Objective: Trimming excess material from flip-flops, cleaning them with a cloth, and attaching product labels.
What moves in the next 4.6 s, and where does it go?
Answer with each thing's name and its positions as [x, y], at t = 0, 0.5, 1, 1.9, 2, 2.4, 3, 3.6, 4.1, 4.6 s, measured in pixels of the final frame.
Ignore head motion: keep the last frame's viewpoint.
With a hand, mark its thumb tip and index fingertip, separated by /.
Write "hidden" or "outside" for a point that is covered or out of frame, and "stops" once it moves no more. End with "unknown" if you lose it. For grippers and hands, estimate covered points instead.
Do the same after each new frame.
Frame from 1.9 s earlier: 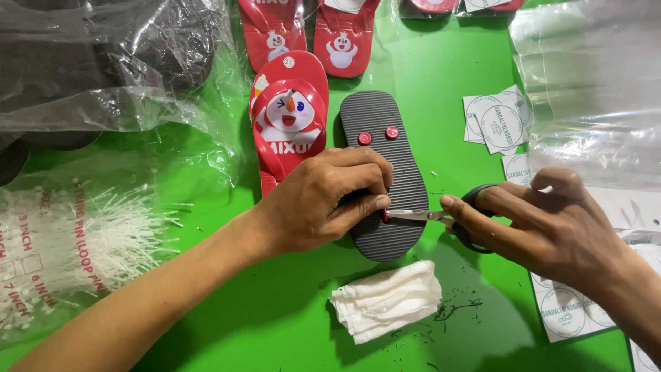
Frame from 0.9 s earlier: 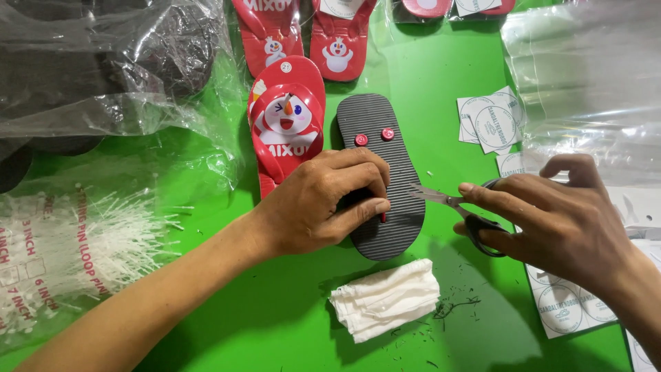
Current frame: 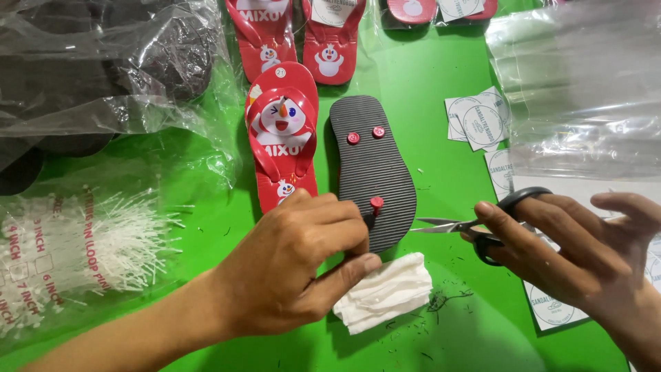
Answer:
black-handled scissors: [471, 226] [455, 217] [448, 220] [445, 235] stops
left hand: [381, 262]/[350, 264] [368, 281]/[333, 278] [395, 228]/[366, 206] [389, 242]/[374, 228] stops
right hand: [483, 226]/[482, 208] [467, 256]/[456, 205] [458, 256]/[442, 210] [474, 259]/[445, 218] [475, 263]/[445, 218] [476, 258]/[448, 217] [478, 263]/[450, 220] [477, 249]/[452, 221] [472, 255]/[450, 221] [481, 267]/[457, 223]

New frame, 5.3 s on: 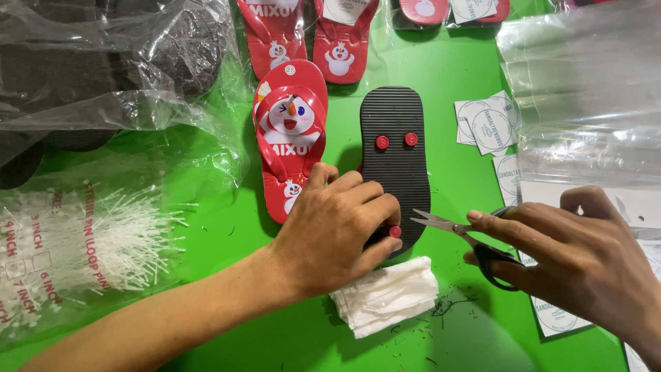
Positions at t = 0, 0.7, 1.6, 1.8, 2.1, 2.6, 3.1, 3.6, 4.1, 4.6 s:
red flip-flop with black sole: [396, 173] [394, 184] [410, 182] [437, 159] [400, 123] [373, 145] [327, 221] [324, 254] [333, 249] [473, 134]
black-handled scissors: [469, 234] [490, 205] [467, 197] [469, 203] [467, 198] [467, 199] [459, 217] [435, 243] [446, 234] [523, 172]
left hand: [402, 241]/[388, 225] [397, 216]/[366, 224] [414, 221]/[436, 206] [417, 170]/[440, 128] [382, 111]/[381, 88] [346, 135]/[329, 103] [269, 237]/[280, 204] [270, 289]/[295, 234] [296, 268]/[309, 240] [479, 233]/[490, 161]
right hand: [476, 260]/[474, 217] [501, 240]/[493, 194] [479, 239]/[480, 194] [470, 243]/[474, 200] [483, 237]/[481, 191] [479, 229]/[472, 190] [473, 249]/[459, 192] [455, 266]/[435, 219] [447, 273]/[436, 214] [464, 220]/[475, 138]

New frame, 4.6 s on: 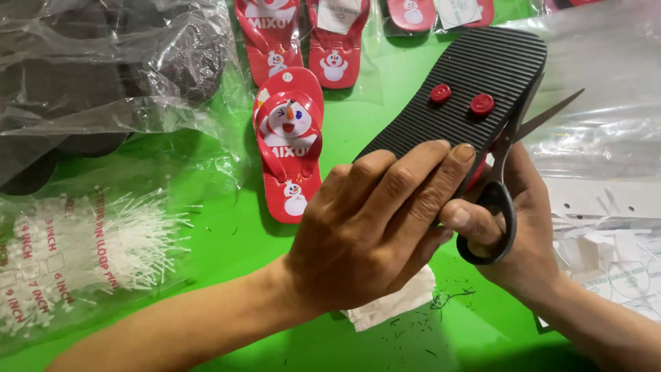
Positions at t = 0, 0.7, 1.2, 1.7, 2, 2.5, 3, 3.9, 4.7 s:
red flip-flop with black sole: [449, 124] [382, 193] [351, 198] [335, 206] [334, 209] [335, 212] [336, 213] stops
black-handled scissors: [502, 160] [452, 178] [478, 171] [442, 204] [445, 209] [443, 212] [442, 215] [438, 216] [436, 220]
left hand: [460, 215]/[467, 148] [350, 202]/[326, 171] [307, 219]/[305, 163] [291, 218]/[302, 179] [289, 219]/[301, 185] [291, 220]/[299, 188] [289, 219]/[299, 190] [291, 219]/[300, 192] [292, 221]/[304, 197]
right hand: [449, 207]/[458, 132] [439, 218]/[425, 155] [464, 207]/[475, 144] [455, 226]/[451, 187] [460, 234]/[445, 190] [459, 231]/[447, 195] [466, 233]/[445, 198] [476, 243]/[439, 197] [472, 248]/[438, 201]

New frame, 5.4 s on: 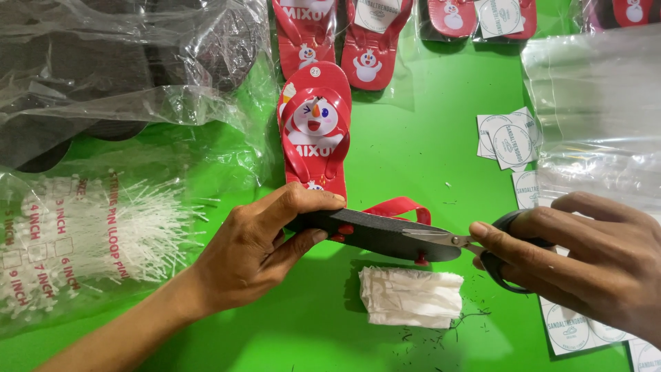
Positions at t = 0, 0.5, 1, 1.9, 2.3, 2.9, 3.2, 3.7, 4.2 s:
red flip-flop with black sole: [372, 232] [371, 235] [371, 235] [372, 236] [372, 235] [380, 253] [384, 259] stops
black-handled scissors: [470, 244] [470, 242] [469, 245] [471, 242] [470, 247] [487, 271] [485, 292] [475, 298] [475, 295]
left hand: [322, 232]/[337, 207] [322, 234]/[338, 210] [321, 233]/[337, 210] [321, 233]/[337, 209] [323, 233]/[338, 210] [325, 246]/[344, 241] [322, 244]/[340, 253] [315, 242]/[338, 245] [319, 244]/[337, 244]
right hand: [506, 270]/[473, 227] [506, 273]/[478, 222] [511, 274]/[478, 227] [510, 272]/[481, 222] [506, 278]/[479, 228] [490, 312]/[492, 255] [492, 311]/[490, 275] [486, 313]/[485, 278] [495, 307]/[492, 275]

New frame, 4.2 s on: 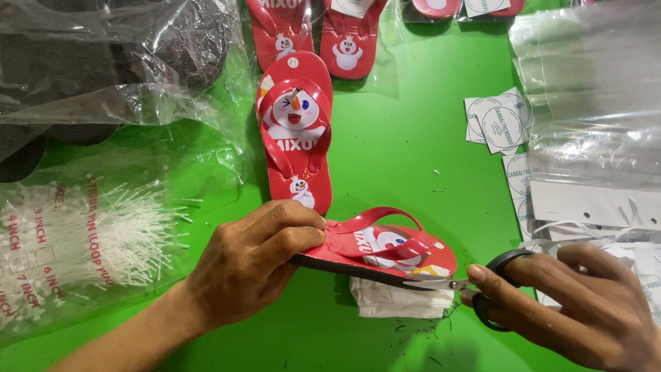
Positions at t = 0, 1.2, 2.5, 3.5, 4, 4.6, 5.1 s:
red flip-flop with black sole: [365, 253] [364, 254] [362, 257] [362, 254] [344, 220] [374, 246] [382, 233]
black-handled scissors: [464, 285] [462, 289] [450, 291] [444, 282] [518, 237] [509, 196] [521, 189]
left hand: [302, 241]/[319, 240] [299, 240]/[320, 240] [301, 243]/[320, 244] [295, 244]/[318, 246] [286, 247]/[286, 247] [312, 283]/[306, 292] [247, 256]/[302, 207]
right hand: [484, 296]/[479, 264] outside/[478, 267] [480, 309]/[463, 268] [482, 313]/[458, 264] [489, 266]/[514, 214] [473, 244]/[485, 189] [478, 219]/[504, 180]

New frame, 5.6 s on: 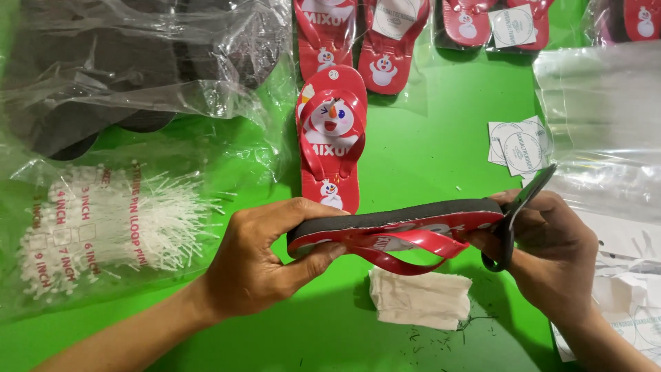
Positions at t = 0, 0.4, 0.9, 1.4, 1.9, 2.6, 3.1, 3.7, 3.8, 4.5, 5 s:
red flip-flop with black sole: [395, 229] [375, 236] [376, 235] [380, 230] [379, 230] [374, 226] stops
black-handled scissors: [510, 217] [501, 223] [498, 223] [492, 239] [478, 268] [481, 265] stops
left hand: [343, 250]/[343, 227] [341, 243]/[347, 224] [343, 246]/[353, 224] [336, 237]/[351, 220] [322, 238]/[342, 227] [311, 234]/[332, 219] [339, 229]/[337, 211] [335, 226]/[337, 213] [332, 226]/[336, 215] [329, 220]/[330, 213] [333, 222]/[330, 212]
right hand: [475, 241]/[497, 206] [474, 249]/[496, 215] [472, 248]/[491, 209] [469, 264]/[485, 211] [480, 285]/[484, 250] [490, 283]/[494, 249] [478, 285]/[487, 250] [488, 282]/[488, 244] [487, 281]/[486, 243] [469, 278]/[479, 248] [470, 273]/[482, 248]

